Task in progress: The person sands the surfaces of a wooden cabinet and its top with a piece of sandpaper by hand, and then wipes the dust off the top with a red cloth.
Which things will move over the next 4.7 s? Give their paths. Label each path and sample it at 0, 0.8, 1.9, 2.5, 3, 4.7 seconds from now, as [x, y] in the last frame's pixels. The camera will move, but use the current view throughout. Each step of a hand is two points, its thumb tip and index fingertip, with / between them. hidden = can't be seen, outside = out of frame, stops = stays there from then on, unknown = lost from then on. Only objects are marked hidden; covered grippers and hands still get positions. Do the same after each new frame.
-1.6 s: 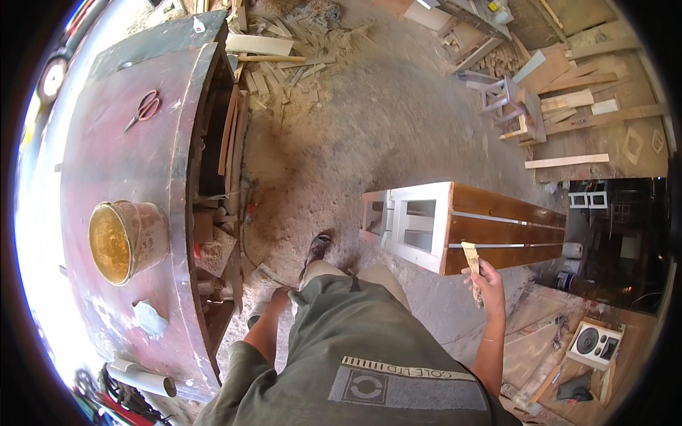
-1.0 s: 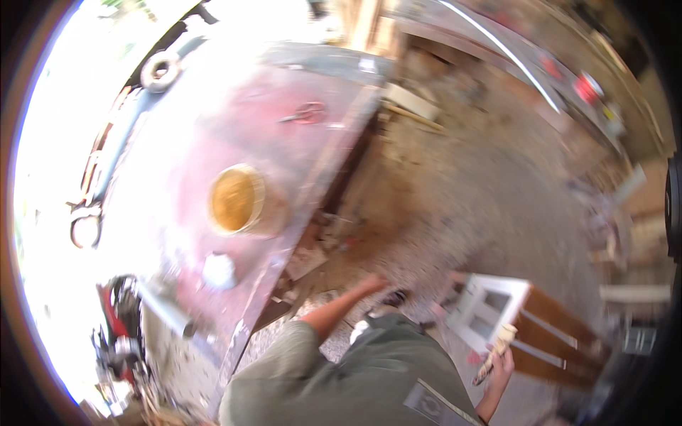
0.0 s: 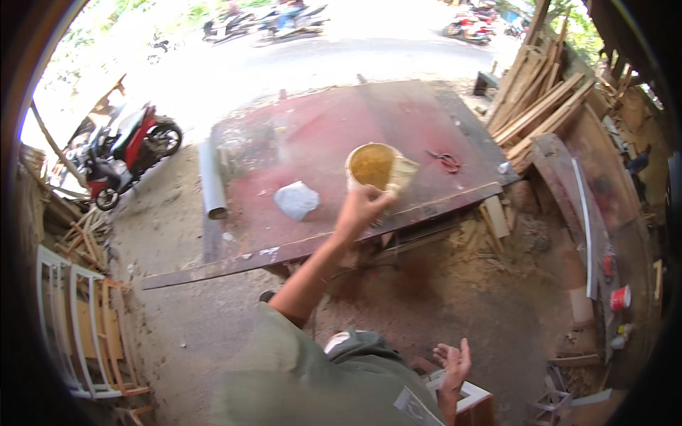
wooden-handled paintbrush: [394, 184] [356, 182] hidden hidden hidden hidden
worn grey sandpaper piece: [296, 200] [300, 197] [432, 424] outside outside outside
left hand: [394, 197]/[385, 203] [313, 219]/[298, 198] [431, 393]/[418, 392] outside/[444, 424] outside unknown
right hand: [454, 349]/[465, 339] [430, 363]/[442, 357] [385, 417]/[423, 409] outside outside unknown

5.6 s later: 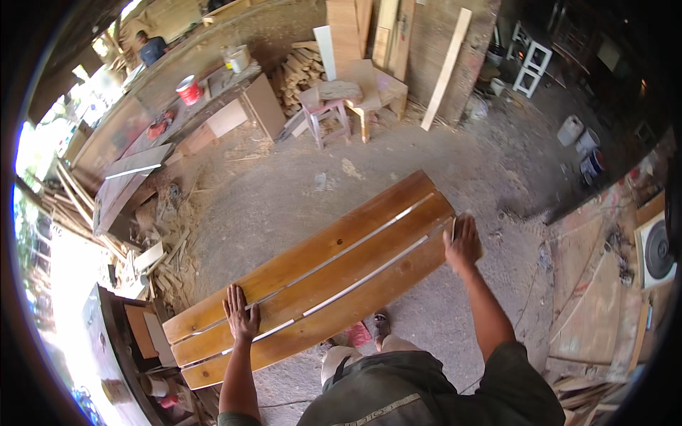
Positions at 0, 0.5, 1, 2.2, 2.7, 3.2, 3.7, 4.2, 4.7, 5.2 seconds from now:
worn grey sandpaper piece: [460, 234] [459, 242] [426, 239] [440, 205] [432, 191] [425, 190] [453, 167] [277, 288] [356, 238] [182, 321]
left hand: [255, 307]/[236, 289] [251, 307]/[232, 290] [252, 308]/[232, 291] [253, 308]/[234, 290] [255, 307]/[235, 289] [254, 310]/[234, 291] [258, 307]/[236, 289] [249, 306]/[233, 292] [203, 357]/[184, 356] [200, 362]/[186, 358]
right hand: [436, 239]/[456, 221] [432, 241]/[456, 225] [395, 245]/[415, 228] [419, 206]/[433, 193] [402, 196]/[415, 182] [389, 193]/[405, 177] [431, 175]/[440, 163] [269, 304]/[262, 278] [336, 247]/[335, 221] [180, 342]/[171, 324]

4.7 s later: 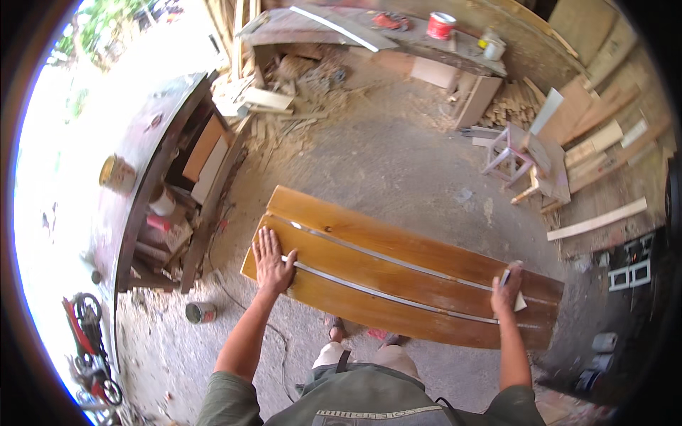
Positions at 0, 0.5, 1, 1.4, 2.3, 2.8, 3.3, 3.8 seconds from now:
worn grey sandpaper piece: [513, 289] [308, 200] [420, 253] [510, 291] [426, 276] [479, 294] [488, 302] [407, 276]
left hand: [294, 252]/[269, 230] [286, 254]/[270, 234] [285, 253]/[266, 233] [276, 250]/[258, 230] [339, 233]/[315, 208] [344, 236]/[318, 211] [358, 234]/[328, 209] [265, 237]/[243, 231]
right hand: [494, 279]/[512, 264] [280, 215]/[288, 189] [386, 252]/[410, 232] [492, 284]/[509, 274] [405, 290]/[417, 260] [450, 308]/[463, 277] [461, 327]/[461, 300] [391, 307]/[380, 279]

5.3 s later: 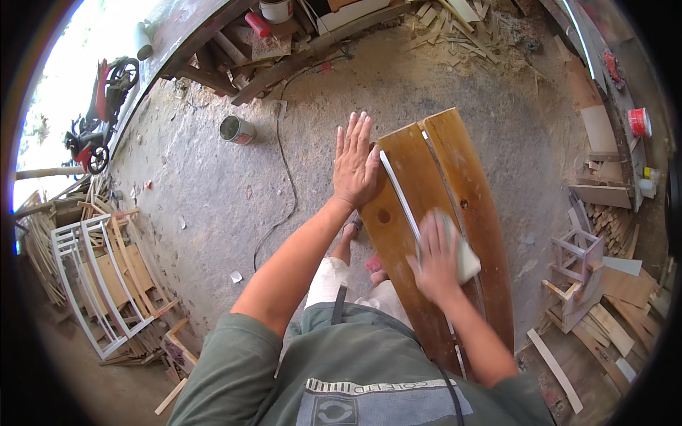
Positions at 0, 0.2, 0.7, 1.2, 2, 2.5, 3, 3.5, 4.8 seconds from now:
worn grey sandpaper piece: [456, 250] [423, 144] [462, 142] [486, 218] [495, 335] [507, 363] [513, 370] [483, 328] hidden
left hand: [376, 150]/[367, 117] [376, 144]/[369, 113] [384, 149]/[377, 118] [379, 151]/[371, 120] [372, 139]/[365, 112] [368, 127]/[364, 100] [435, 200]/[434, 174] [467, 335]/[460, 334] [241, 247]/[245, 256]
right hand: [406, 254]/[422, 219] [378, 144]/[394, 112] [413, 117]/[440, 97] [444, 192]/[477, 171] [486, 310]/[507, 311] [504, 361]/[509, 356] [520, 391]/[528, 368] [500, 331]/[487, 311] [205, 70]/[211, 59]

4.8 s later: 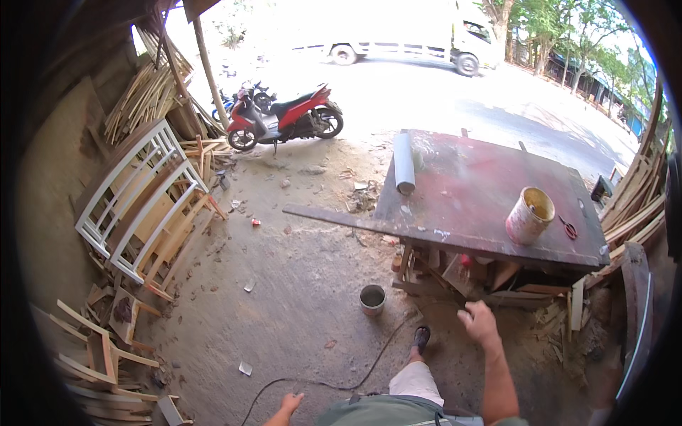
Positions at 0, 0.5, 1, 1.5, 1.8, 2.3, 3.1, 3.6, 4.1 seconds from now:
grey sandpaper roll: [404, 163] [404, 163] [396, 183] [430, 196] [429, 197] [430, 202] [427, 204] [435, 195] [435, 195]
fresh grey sandpaper piece with pale backing: hidden hidden hidden hidden [454, 211] [456, 218] [528, 134] [482, 236] [499, 318]
left hand: [307, 394]/[299, 398] [353, 363]/[352, 365] [393, 231]/[380, 224] [429, 223]/[439, 198] [429, 223]/[437, 194] [429, 222]/[441, 213] [427, 225]/[433, 216] [483, 224]/[483, 230] [465, 328]/[495, 322]
right hand: [460, 314]/[466, 306] [426, 164]/[435, 163] [439, 191]/[442, 174] [465, 217]/[466, 205] [447, 227]/[450, 222] [444, 230]/[446, 231] [542, 133]/[540, 139] [490, 236]/[485, 237] [490, 344]/[487, 330]

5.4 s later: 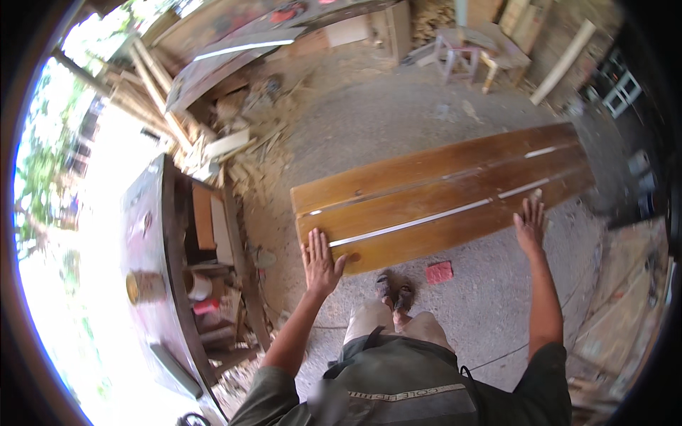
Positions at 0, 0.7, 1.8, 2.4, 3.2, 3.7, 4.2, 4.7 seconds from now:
fresh grey sandpaper piece with pale backing: [534, 204] [424, 233] [385, 236] [518, 195] [502, 207] [515, 204] [524, 204] [544, 193]
left hand: [345, 257]/[321, 233] [332, 195]/[312, 173] [334, 189]/[310, 170] [338, 254]/[309, 243] [449, 229]/[437, 201] [449, 227]/[435, 200] [451, 229]/[437, 200] [453, 213]/[431, 192]
right hand: [506, 219]/[519, 199] [412, 270]/[396, 243] [384, 280]/[361, 254] [495, 220]/[501, 193] [493, 211]/[507, 189] [498, 211]/[514, 185] [505, 209]/[525, 183] [527, 192]/[543, 175]

